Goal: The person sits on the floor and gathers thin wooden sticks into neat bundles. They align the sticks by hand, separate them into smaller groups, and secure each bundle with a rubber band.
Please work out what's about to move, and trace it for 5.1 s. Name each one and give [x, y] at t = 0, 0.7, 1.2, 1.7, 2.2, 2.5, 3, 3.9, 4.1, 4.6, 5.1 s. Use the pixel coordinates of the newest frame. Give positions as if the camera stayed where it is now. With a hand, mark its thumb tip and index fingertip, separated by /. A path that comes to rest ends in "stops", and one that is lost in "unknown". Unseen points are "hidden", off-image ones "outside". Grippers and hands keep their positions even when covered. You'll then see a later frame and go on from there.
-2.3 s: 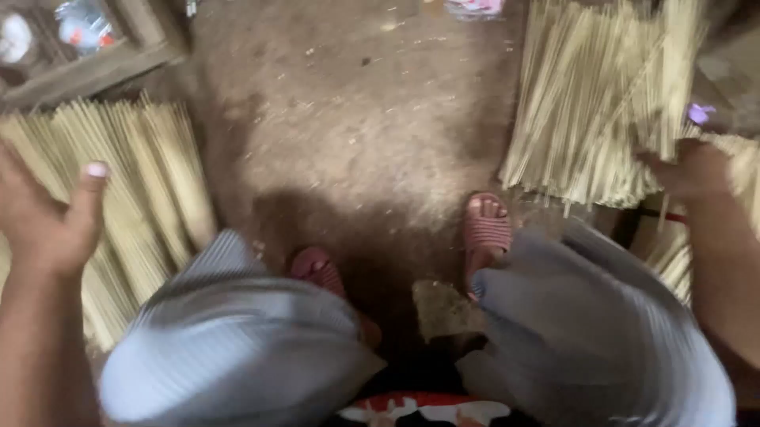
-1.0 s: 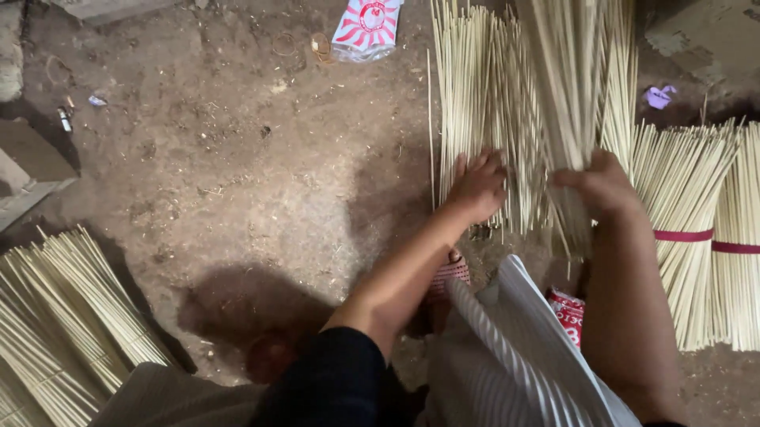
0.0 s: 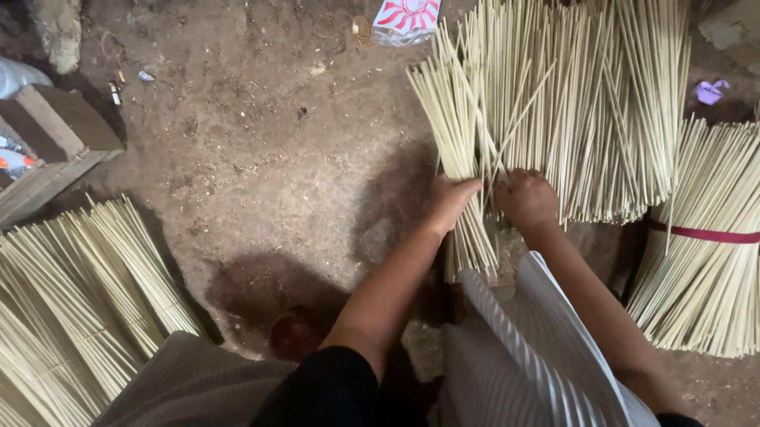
bunch of thin wooden sticks: [456, 148] [440, 135] [417, 137] [441, 192] [381, 171] [330, 155] [346, 170] [358, 165] [357, 167] [363, 175] [361, 177]
bunch of thin wooden sticks: hidden hidden hidden hidden hidden hidden hidden [379, 162] [382, 162] [385, 162] [381, 181]
left hand: [483, 186]/[471, 187] [466, 182]/[439, 175] [423, 201]/[407, 185] [413, 241]/[359, 189] [396, 219]/[370, 196] [353, 198]/[334, 177] [378, 231]/[373, 213] [382, 220]/[371, 205] [382, 223]/[369, 206] [388, 234]/[376, 215] [382, 237]/[371, 218]
right hand: [502, 191]/[513, 190] [435, 212]/[434, 198] [488, 180]/[503, 189] [381, 253]/[412, 184] [352, 279]/[368, 193] [361, 272]/[364, 252] [386, 216]/[393, 246] [377, 208]/[387, 205] [382, 210]/[387, 204] [400, 216]/[404, 211] [380, 223]/[389, 219]

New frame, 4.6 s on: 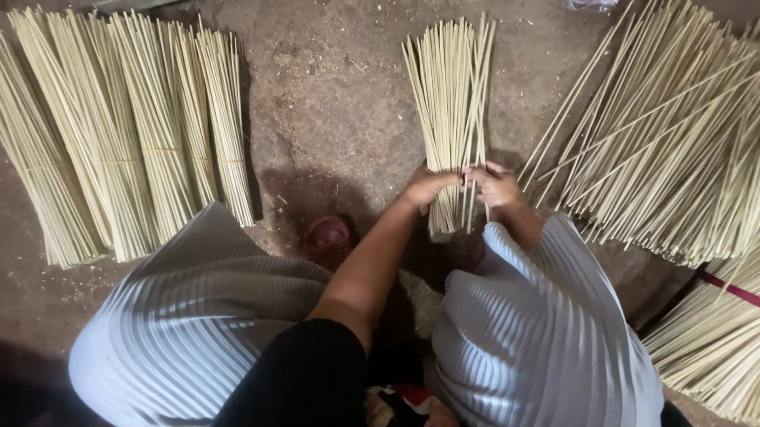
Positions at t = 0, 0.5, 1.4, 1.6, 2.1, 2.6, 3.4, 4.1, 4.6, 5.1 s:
bunch of thin wooden sticks: [448, 125] [446, 126] [443, 122] [434, 117] [437, 121] [437, 125] [434, 127] stops
left hand: [463, 183]/[453, 164] [459, 183]/[447, 165] [446, 181]/[438, 165] [451, 171]/[439, 154] [451, 180]/[438, 162] [452, 182]/[437, 168] [452, 188]/[438, 169] [443, 188]/[434, 173] [446, 185]/[438, 171] [440, 192]/[428, 177]
right hand: [469, 177]/[472, 175] [466, 167]/[472, 169] [474, 161]/[482, 160] [472, 151]/[475, 152] [444, 169]/[450, 174] [475, 168]/[478, 172] [455, 172]/[465, 175] [454, 175]/[460, 178] [456, 177]/[463, 177] [456, 180]/[477, 176]

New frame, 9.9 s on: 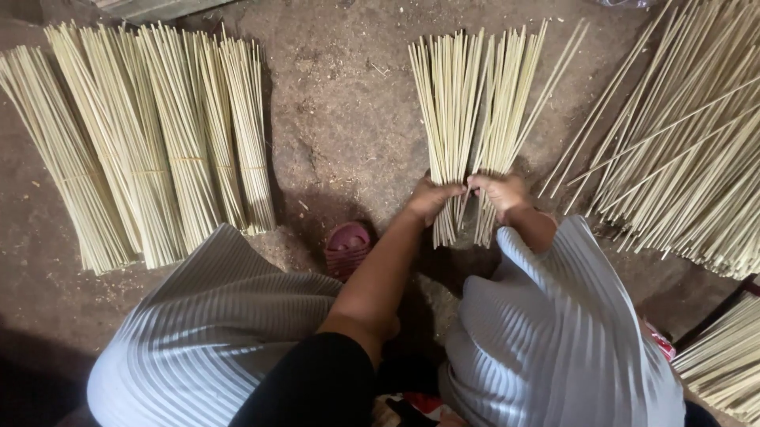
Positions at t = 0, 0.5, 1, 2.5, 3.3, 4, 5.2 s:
bunch of thin wooden sticks: [449, 136] [446, 136] [448, 136] [347, 83] [348, 65] [489, 143] [546, 184]
bunch of thin wooden sticks: [502, 130] [504, 130] [500, 133] [496, 78] [394, 57] stops
left hand: [450, 195]/[437, 180] [448, 189]/[436, 176] [455, 192]/[439, 178] [401, 139]/[394, 142] [400, 125]/[374, 120] [497, 196]/[491, 190] [509, 145]/[532, 151]
right hand: [472, 186]/[487, 177] [460, 175]/[474, 166] [463, 174]/[478, 181] [464, 142]/[468, 141] [498, 117]/[508, 91] [644, 171]/[660, 171] [497, 170]/[518, 135]

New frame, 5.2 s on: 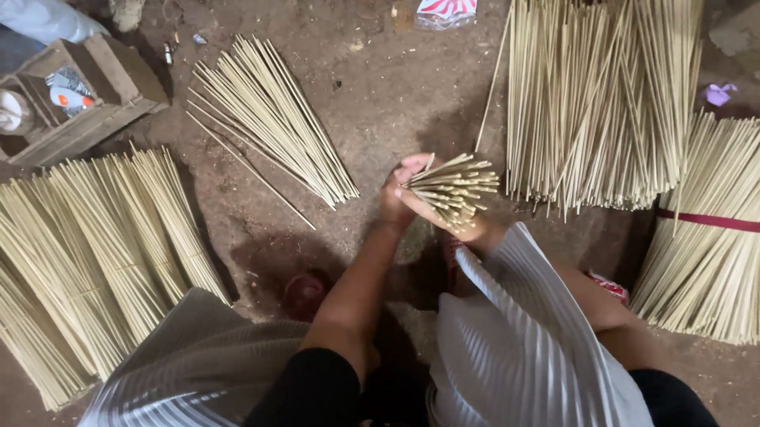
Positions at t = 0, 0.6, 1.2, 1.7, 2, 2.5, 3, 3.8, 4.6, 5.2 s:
bunch of thin wooden sticks: [445, 190] [405, 176] [408, 170] [404, 172] [404, 171] [401, 173] stops
left hand: [407, 167]/[431, 165] [440, 232]/[430, 228] [433, 228]/[424, 226] [428, 234]/[421, 229] [433, 228]/[420, 228] [429, 235]/[423, 230] [418, 231]/[415, 229] [423, 230]/[405, 230] [418, 229]/[413, 226] [425, 233]/[410, 228]
right hand: [393, 194]/[399, 160] [429, 190]/[440, 209] [447, 226]/[445, 198] [437, 209]/[440, 206] [429, 215]/[435, 211] [426, 214]/[434, 209] [432, 212]/[440, 206] [443, 222]/[446, 209] [425, 211]/[433, 197] [434, 212]/[442, 202]

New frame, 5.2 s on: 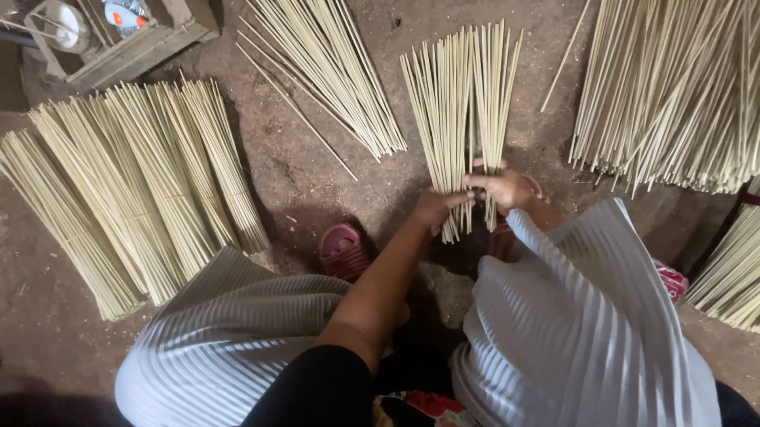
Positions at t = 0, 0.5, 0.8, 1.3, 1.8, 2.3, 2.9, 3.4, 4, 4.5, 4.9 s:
left hand: [464, 197]/[446, 191] [462, 194]/[449, 196] [450, 192]/[443, 188] [452, 194]/[443, 189] [454, 196]/[445, 190] [457, 197]/[444, 192] [453, 193]/[442, 192] [449, 193]/[442, 191] [442, 192]/[435, 187] [448, 191]/[441, 191] [452, 193]/[442, 189]
right hand: [473, 177]/[482, 168] [464, 177]/[471, 175] [466, 173]/[469, 174] [465, 175]/[471, 166] [460, 175]/[469, 166] [461, 179]/[470, 173] [468, 179]/[475, 172] [466, 176]/[473, 175] [467, 181]/[474, 171] [472, 187]/[478, 183] [458, 183]/[466, 173]

